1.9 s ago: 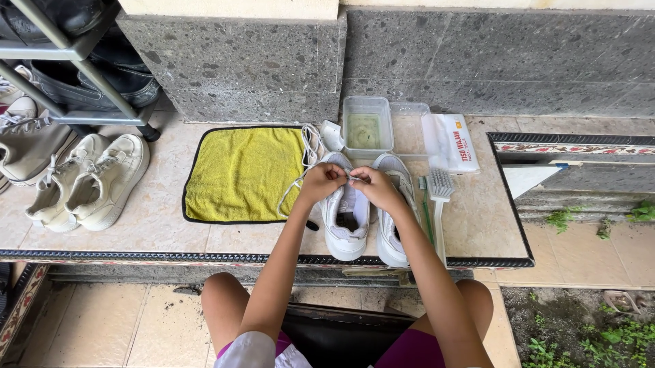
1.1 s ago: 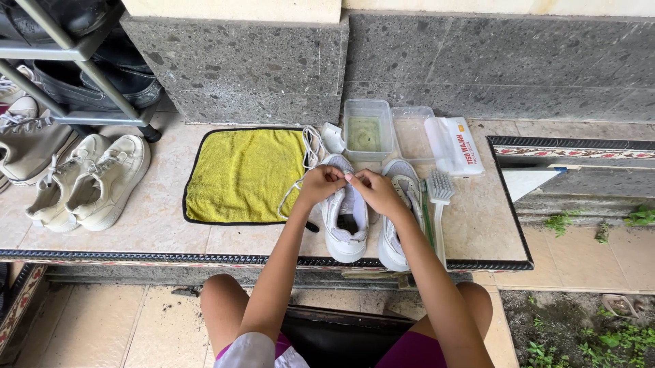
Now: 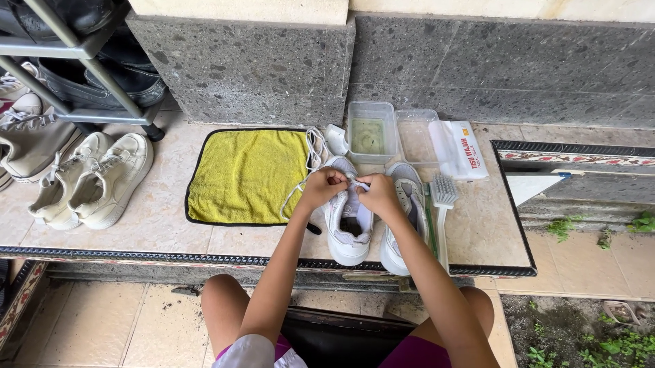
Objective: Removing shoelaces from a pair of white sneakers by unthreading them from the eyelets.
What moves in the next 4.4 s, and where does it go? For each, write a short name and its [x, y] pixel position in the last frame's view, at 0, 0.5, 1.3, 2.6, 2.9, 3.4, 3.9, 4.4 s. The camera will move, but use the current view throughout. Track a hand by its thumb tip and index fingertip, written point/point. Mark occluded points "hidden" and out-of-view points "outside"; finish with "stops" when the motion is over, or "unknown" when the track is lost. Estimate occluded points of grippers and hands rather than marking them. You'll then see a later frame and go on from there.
right hand: [358, 188]/[355, 179] [358, 188]/[356, 182] [354, 191]/[358, 188] [359, 185]/[347, 192] stops

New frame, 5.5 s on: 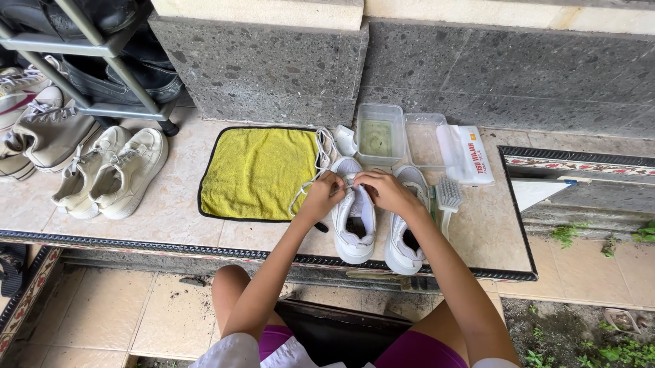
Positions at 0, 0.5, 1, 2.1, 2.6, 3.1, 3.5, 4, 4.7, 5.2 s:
white shoelace: [347, 183] [346, 181] [354, 179] [355, 180] [357, 180] [358, 178] [357, 179] [356, 180] [354, 178] [365, 178]
left hand: [346, 190]/[342, 188] [342, 186]/[343, 183] [350, 199]/[350, 188] [347, 190]/[348, 197] [345, 188]/[350, 196] [354, 182]/[358, 181] [357, 186]/[357, 179] [354, 187]/[352, 183] [350, 181]/[347, 181] [349, 179]/[345, 177]
right hand: [365, 185]/[352, 187] [368, 181]/[355, 184] [363, 182]/[353, 183] [375, 193]/[364, 188] [373, 194]/[366, 188] [370, 192]/[360, 183] [371, 188]/[364, 185] [370, 189]/[362, 183] [368, 186]/[360, 182] [382, 176]/[373, 164]

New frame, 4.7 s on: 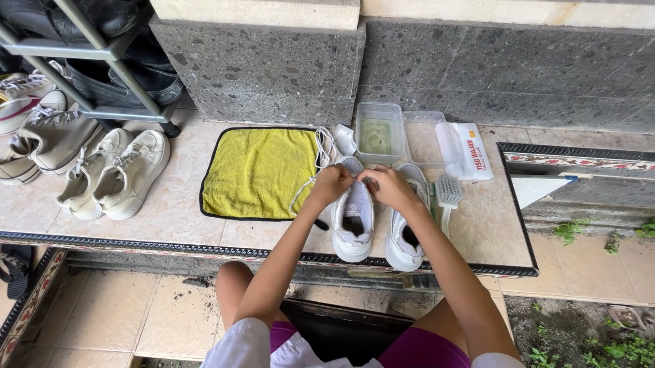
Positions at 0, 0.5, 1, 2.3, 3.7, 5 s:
white shoelace: [354, 177] [366, 177] [365, 178] [374, 182] [355, 177] [354, 176]
right hand: [368, 185]/[360, 181] [382, 175]/[373, 163] [377, 184]/[371, 175] [388, 174]/[399, 176] [364, 184]/[360, 184] [374, 181]/[354, 178]

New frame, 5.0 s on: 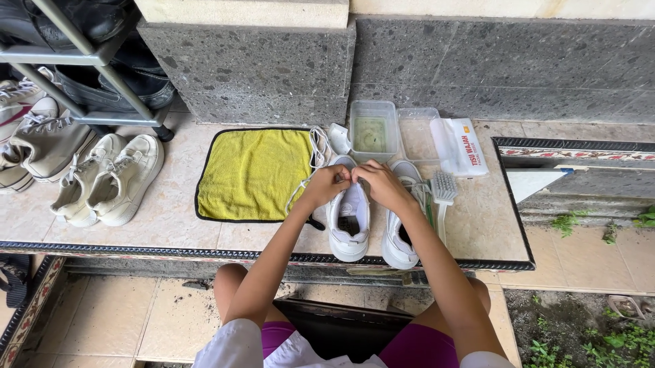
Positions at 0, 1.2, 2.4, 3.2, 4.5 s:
white shoelace: [351, 176] [350, 176] [349, 178] [348, 177] [364, 176]
left hand: [352, 185]/[349, 180] [347, 184]/[349, 179] [344, 181]/[346, 179] [340, 182]/[345, 179] [361, 180]/[366, 162]
right hand: [371, 180]/[351, 178] [369, 177]/[361, 183] [367, 177]/[362, 184] [366, 179]/[363, 184] [362, 196]/[368, 187]

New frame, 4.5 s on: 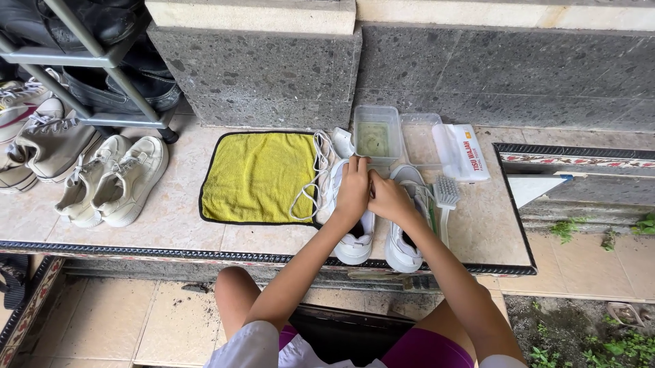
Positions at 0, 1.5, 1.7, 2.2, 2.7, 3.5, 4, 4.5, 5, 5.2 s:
left hand: [363, 182]/[368, 164] [355, 184]/[353, 180] [354, 183]/[355, 180] [354, 182]/[353, 181] [351, 180]/[351, 179] [349, 179]/[348, 178] [345, 177]/[346, 175] [340, 176]/[341, 172] [343, 180]/[342, 167] [347, 183]/[346, 172]

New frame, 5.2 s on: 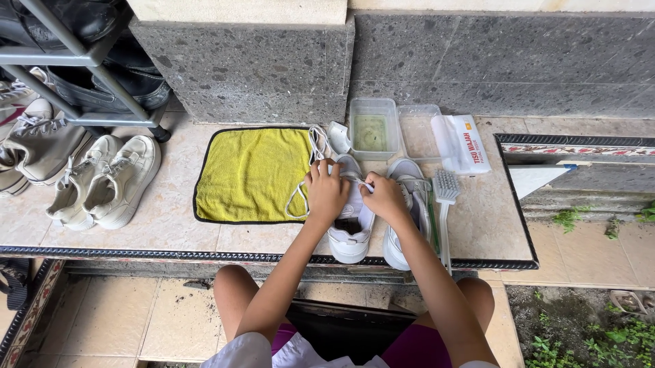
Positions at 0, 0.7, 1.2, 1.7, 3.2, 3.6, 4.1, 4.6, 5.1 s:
left hand: [342, 182]/[341, 170] [351, 182]/[348, 180] [352, 184]/[349, 182] stops

